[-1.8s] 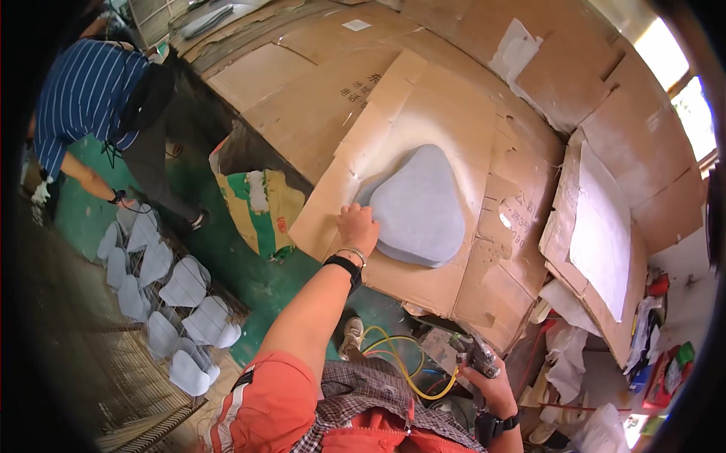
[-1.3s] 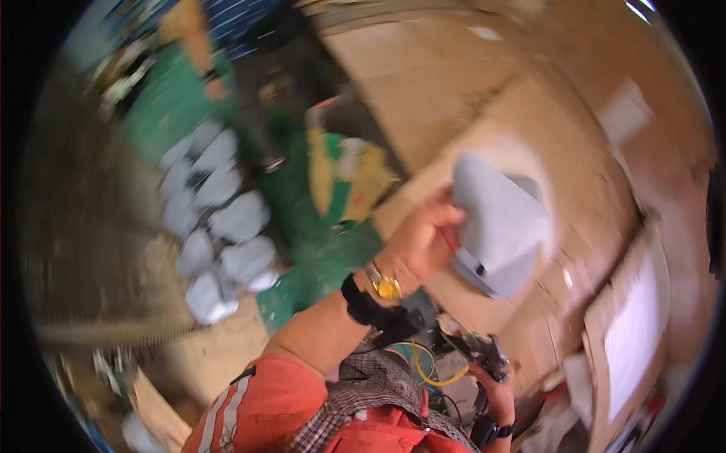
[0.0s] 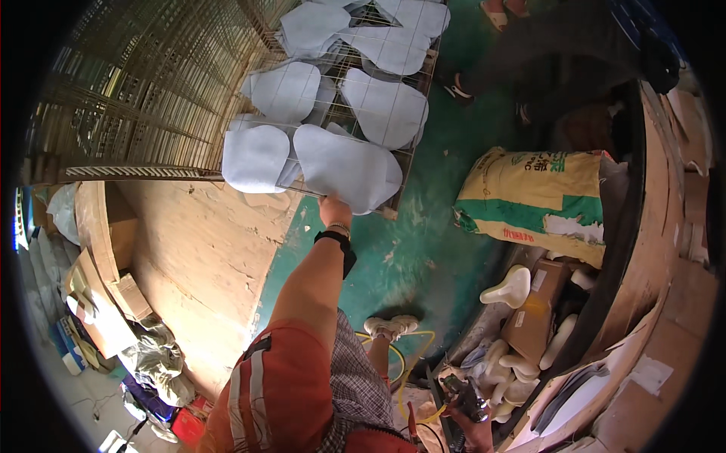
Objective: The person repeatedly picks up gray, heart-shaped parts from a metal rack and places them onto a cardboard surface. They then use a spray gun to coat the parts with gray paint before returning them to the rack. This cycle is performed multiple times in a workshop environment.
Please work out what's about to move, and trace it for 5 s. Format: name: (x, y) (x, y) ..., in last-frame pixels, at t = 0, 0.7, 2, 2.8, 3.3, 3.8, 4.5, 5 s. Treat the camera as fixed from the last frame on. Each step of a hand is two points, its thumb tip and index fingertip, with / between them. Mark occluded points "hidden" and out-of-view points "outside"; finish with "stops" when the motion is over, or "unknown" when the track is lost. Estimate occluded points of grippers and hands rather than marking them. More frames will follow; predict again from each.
metal spray gun with yellow hose: (463, 396) (482, 419) hidden outside outside outside outside outside
gray saddle-shaped piece: (576, 403) (576, 403) (576, 403) (576, 403) (576, 403) (568, 393) (573, 394) (589, 414)
left hand: (336, 199)/(321, 188) (353, 207)/(362, 204) (578, 300)/(572, 301) (574, 309)/(569, 308) (576, 356)/(579, 346) (566, 350)/(573, 341) (573, 366)/(577, 359) (594, 405)/(603, 397)
right hand: (455, 410)/(455, 408) (470, 436)/(480, 418) outside outside outside outside outside outside

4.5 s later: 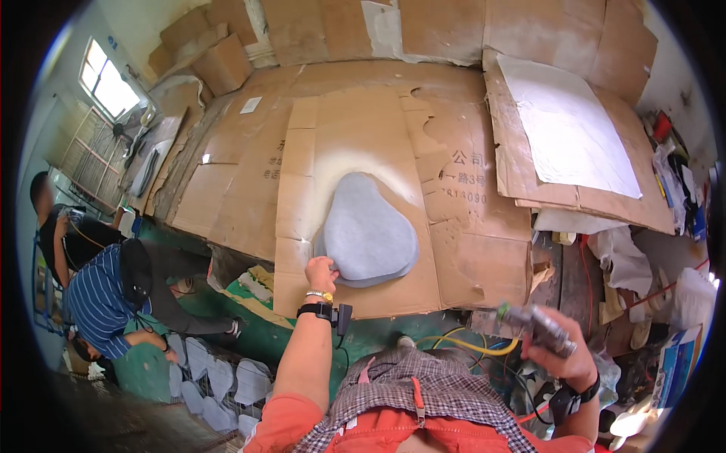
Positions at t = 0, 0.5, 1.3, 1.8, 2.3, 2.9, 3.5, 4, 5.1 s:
metal spray gun with yellow hose: (542, 330) (536, 296) (272, 380) (256, 393) (259, 390) (481, 347) (497, 339) (486, 344) (521, 316)
gray saddle-shaped piece: (366, 230) (364, 213) (236, 409) (236, 437) (251, 434) stops
left hand: (330, 262)/(327, 256) (345, 222)/(339, 210) (242, 423)/(231, 416) (240, 446)/(239, 448) (288, 412)/(289, 412) (280, 370)/(287, 368) (285, 348)/(287, 346) (278, 341)/(279, 337) (331, 264)/(328, 256)
right hand: (528, 352)/(528, 310) (522, 320)/(522, 290) (280, 391)/(285, 388) (261, 403)/(263, 395) (266, 403)/(265, 391) (467, 367)/(469, 327) (490, 359)/(488, 347) (472, 368)/(480, 334) (501, 348)/(511, 304)

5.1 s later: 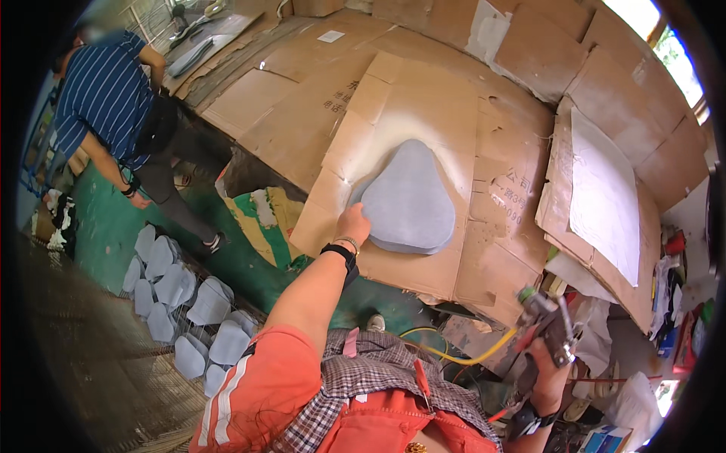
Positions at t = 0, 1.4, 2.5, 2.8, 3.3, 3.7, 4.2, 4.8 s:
metal spray gun with yellow hose: (552, 325) (472, 277) (278, 298) (264, 294) (233, 305) (358, 288) (544, 337) (528, 372)
gray saddle-shaped piece: (410, 198) (361, 163) (209, 307) stops
metal wire grid tray: hidden hidden hidden hidden (178, 322) (183, 306) stops
left hand: (362, 216)/(361, 207) (337, 195)/(332, 162) (225, 321)/(230, 323) (211, 386)/(218, 391) (213, 368)/(198, 382) (265, 345)/(264, 342) (276, 278)/(271, 270) (272, 247)/(270, 240)
right hand: (531, 347)/(543, 314) (468, 292)/(464, 279) (277, 305)/(284, 305) (265, 307)/(268, 301) (238, 320)/(237, 312) (353, 310)/(349, 278) (523, 349)/(536, 317) (507, 385)/(526, 348)

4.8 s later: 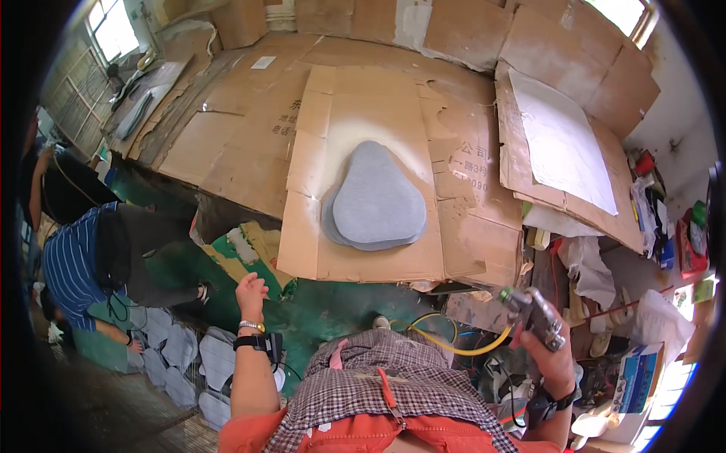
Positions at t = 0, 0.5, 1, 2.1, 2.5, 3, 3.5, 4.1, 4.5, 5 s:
metal spray gun with yellow hose: (538, 317) (539, 288) (541, 287) (563, 284) (555, 289) (509, 255) (313, 351) (287, 383) (314, 363) (529, 304)
gray saddle-shaped piece: (378, 197) (378, 197) (378, 197) (376, 197) (375, 200) (374, 167) (257, 378) (247, 426) stops
left hand: (261, 280)/(257, 274) (296, 251)/(294, 247) (335, 230)/(332, 220) (339, 221)/(340, 217) (345, 226)/(341, 216) (350, 189)/(342, 157) (254, 406)/(237, 394) (276, 441)/(277, 437) (305, 394)/(299, 393) (291, 326)/(279, 318)
right hand: (523, 335)/(528, 297) (525, 306)/(529, 273) (528, 309)/(528, 270) (554, 305)/(551, 271) (551, 310)/(543, 274) (505, 274)/(498, 260) (325, 365)/(325, 361) (298, 395)/(294, 385) (321, 383)/(309, 357) (520, 325)/(516, 287)

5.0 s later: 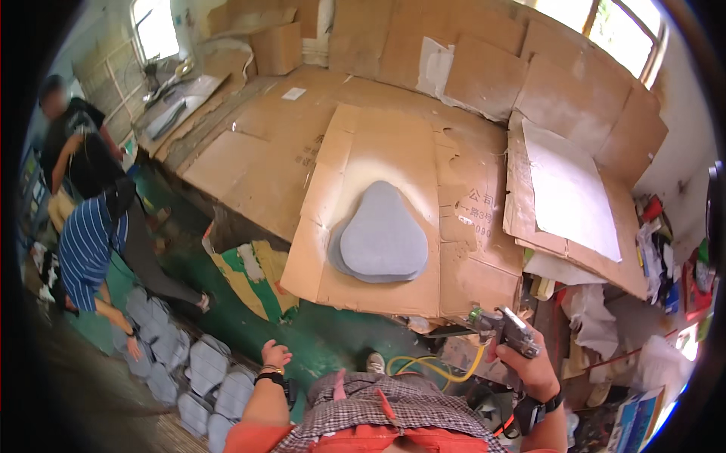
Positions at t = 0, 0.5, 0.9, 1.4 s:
metal spray gun with yellow hose: (509, 331) (506, 312) (516, 343) (523, 309)
left hand: (283, 348)/(273, 340) (273, 327)/(267, 319) (264, 292)/(261, 285) (307, 271)/(308, 266)
right hand: (499, 350)/(497, 315) (493, 332)/(495, 297) (504, 360)/(506, 326) (508, 328)/(513, 291)

